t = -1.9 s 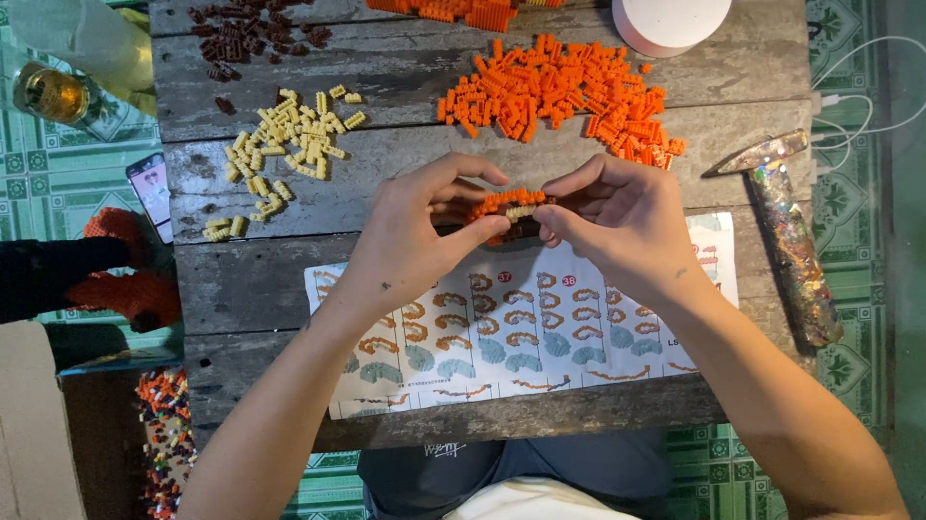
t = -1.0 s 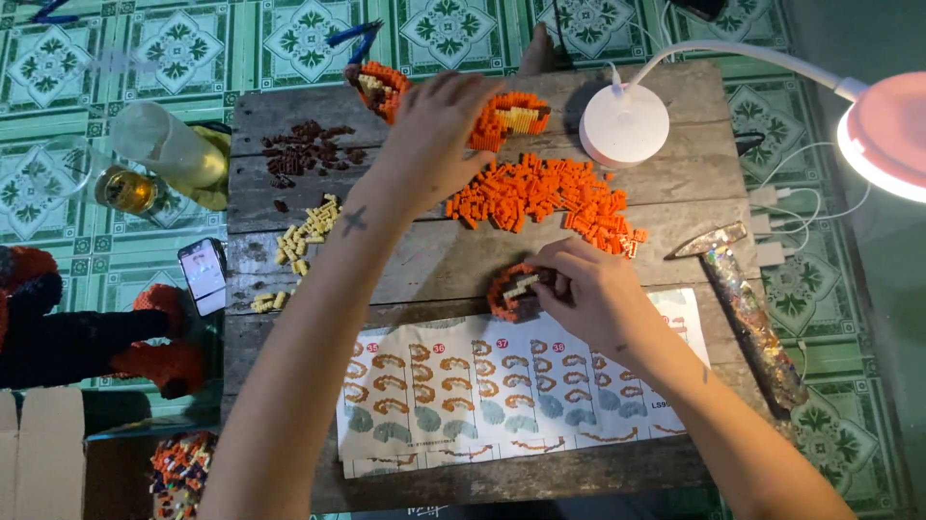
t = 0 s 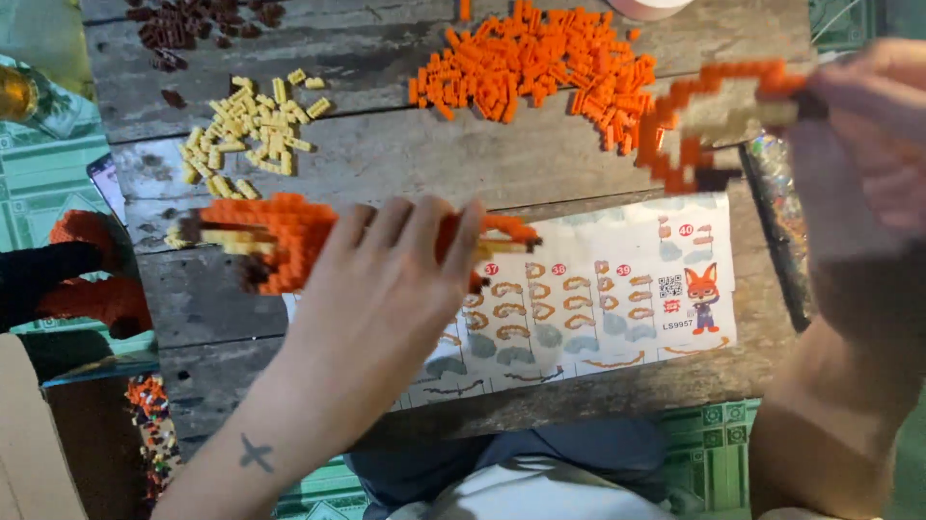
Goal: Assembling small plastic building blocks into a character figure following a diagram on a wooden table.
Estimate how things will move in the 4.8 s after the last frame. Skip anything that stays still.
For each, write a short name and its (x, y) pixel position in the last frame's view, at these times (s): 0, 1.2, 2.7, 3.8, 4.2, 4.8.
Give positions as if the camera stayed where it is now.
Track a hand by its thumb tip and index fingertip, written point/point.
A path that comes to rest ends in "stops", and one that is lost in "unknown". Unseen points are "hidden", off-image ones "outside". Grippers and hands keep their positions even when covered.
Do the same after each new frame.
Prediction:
small ring-shaped orange, cream and brown block piece: (719, 121) (634, 277) (606, 294) (609, 297) (610, 297) (596, 309)
large orange block assembly with two ears: (321, 243) (410, 253) (413, 252) (405, 279) (413, 282) (412, 285)
left hand: (424, 262)/(466, 197) (462, 314)/(493, 224) (453, 305)/(491, 216) (453, 325)/(486, 248) (466, 337)/(498, 255) (470, 335)/(492, 262)
right hand: (789, 111)/(810, 81) (675, 294)/(680, 287) (637, 320)/(655, 302) (640, 312)/(662, 296) (638, 313)/(661, 293) (629, 308)/(641, 306)

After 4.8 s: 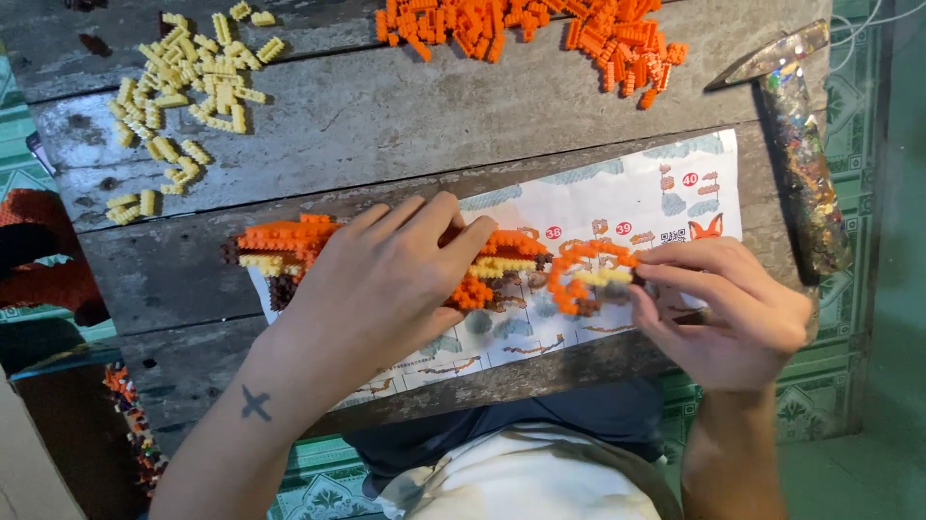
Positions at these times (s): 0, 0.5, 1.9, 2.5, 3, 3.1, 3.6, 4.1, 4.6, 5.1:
small ring-shaped orange, cream and brown block piece: (592, 276) (499, 268) hidden hidden hidden hidden hidden hidden hidden hidden
hammer with multicolored speckled handle: (802, 156) (802, 156) (808, 166) (628, 285) (591, 283) (583, 283) (546, 303) (550, 331) (564, 317) (591, 301)
left hand: (457, 309)/(478, 229) (481, 339)/(492, 227) (471, 314)/(482, 240) (457, 324)/(480, 245) (466, 329)/(477, 254) (467, 322)/(466, 264) (464, 318)/(448, 268) (455, 292)/(443, 275) (457, 303)/(448, 262) (475, 312)/(450, 270)
right hand: (627, 273)/(641, 271) (544, 270)/(550, 263) (817, 209)/(816, 159) (653, 331)/(633, 289) (611, 316)/(592, 282) (608, 315)/(583, 283) (590, 325)/(534, 303) (593, 341)/(546, 336) (624, 326)/(553, 320) (628, 314)/(587, 307)

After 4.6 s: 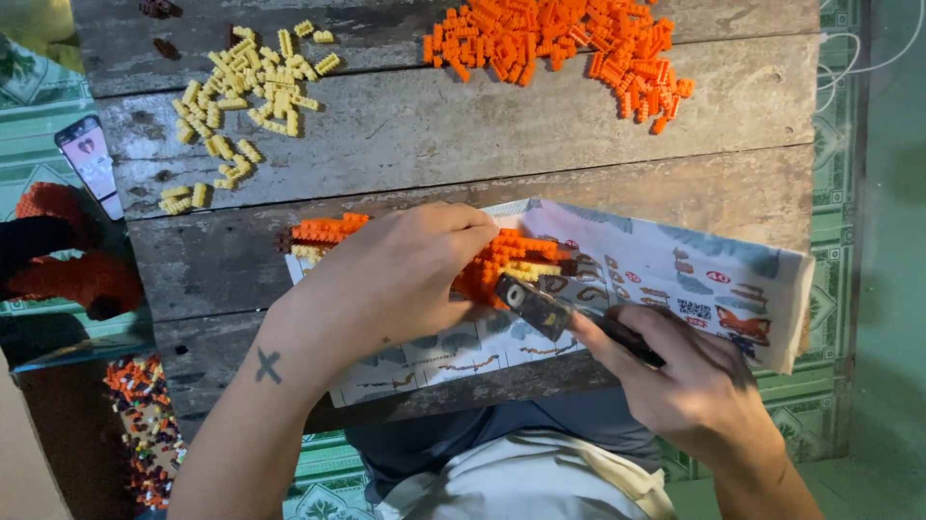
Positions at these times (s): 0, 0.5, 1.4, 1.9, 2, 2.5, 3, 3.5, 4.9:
hammer with multicolored speckled handle: (582, 319) (606, 306) (645, 297) (673, 301) (649, 307) (606, 361) (609, 339) (593, 312) (703, 256)
left hand: (484, 302)/(476, 264) (502, 310)/(479, 270) (506, 316)/(482, 251) (513, 324)/(483, 249) (503, 317)/(500, 229) (502, 326)/(508, 225) (498, 323)/(509, 224) (503, 329)/(494, 217) (506, 311)/(499, 224)
right hand: (638, 328)/(574, 321) (641, 319)/(605, 309) (661, 327)/(658, 314) (672, 334)/(667, 316) (667, 347)/(656, 321) (642, 372)/(606, 365) (633, 360)/(620, 352) (614, 338)/(597, 321) (718, 287)/(710, 243)

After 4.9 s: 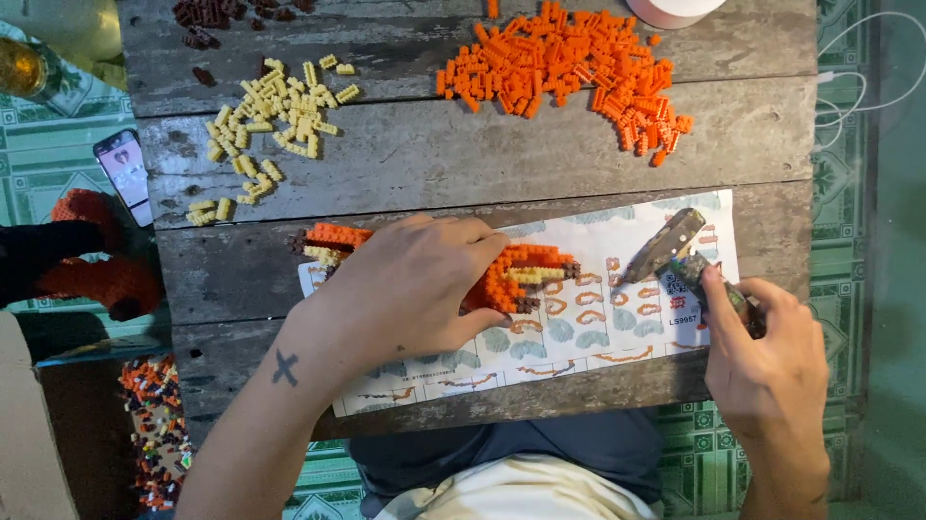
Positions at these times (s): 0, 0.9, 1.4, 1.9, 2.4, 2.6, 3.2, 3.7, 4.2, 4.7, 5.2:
large orange block assembly with two ears: (441, 267) (518, 311) (495, 299) (497, 299) (499, 297) (500, 296) (495, 294) (504, 303) (504, 309) (526, 313) (579, 330)
hammer with multicolored speckled handle: (702, 282) (745, 303) stops
left hand: (506, 327)/(503, 244) (560, 350)/(497, 333) (572, 351)/(581, 274) (569, 358)/(580, 284) (558, 359)/(580, 291) (573, 351)/(586, 286) (567, 339)/(578, 293) (579, 355)/(586, 300) (565, 350)/(582, 309) (589, 389)/(615, 346) (575, 445)/(571, 386)
right hand: (718, 314)/(709, 269) (587, 325)/(598, 279) (600, 316)/(613, 275) (597, 319)/(607, 280) (589, 336)/(610, 276) (598, 312)/(604, 294) (598, 301)/(594, 288) (584, 350)/(622, 295) (580, 367)/(623, 304) (579, 424)/(646, 341) (533, 466)/(594, 401)

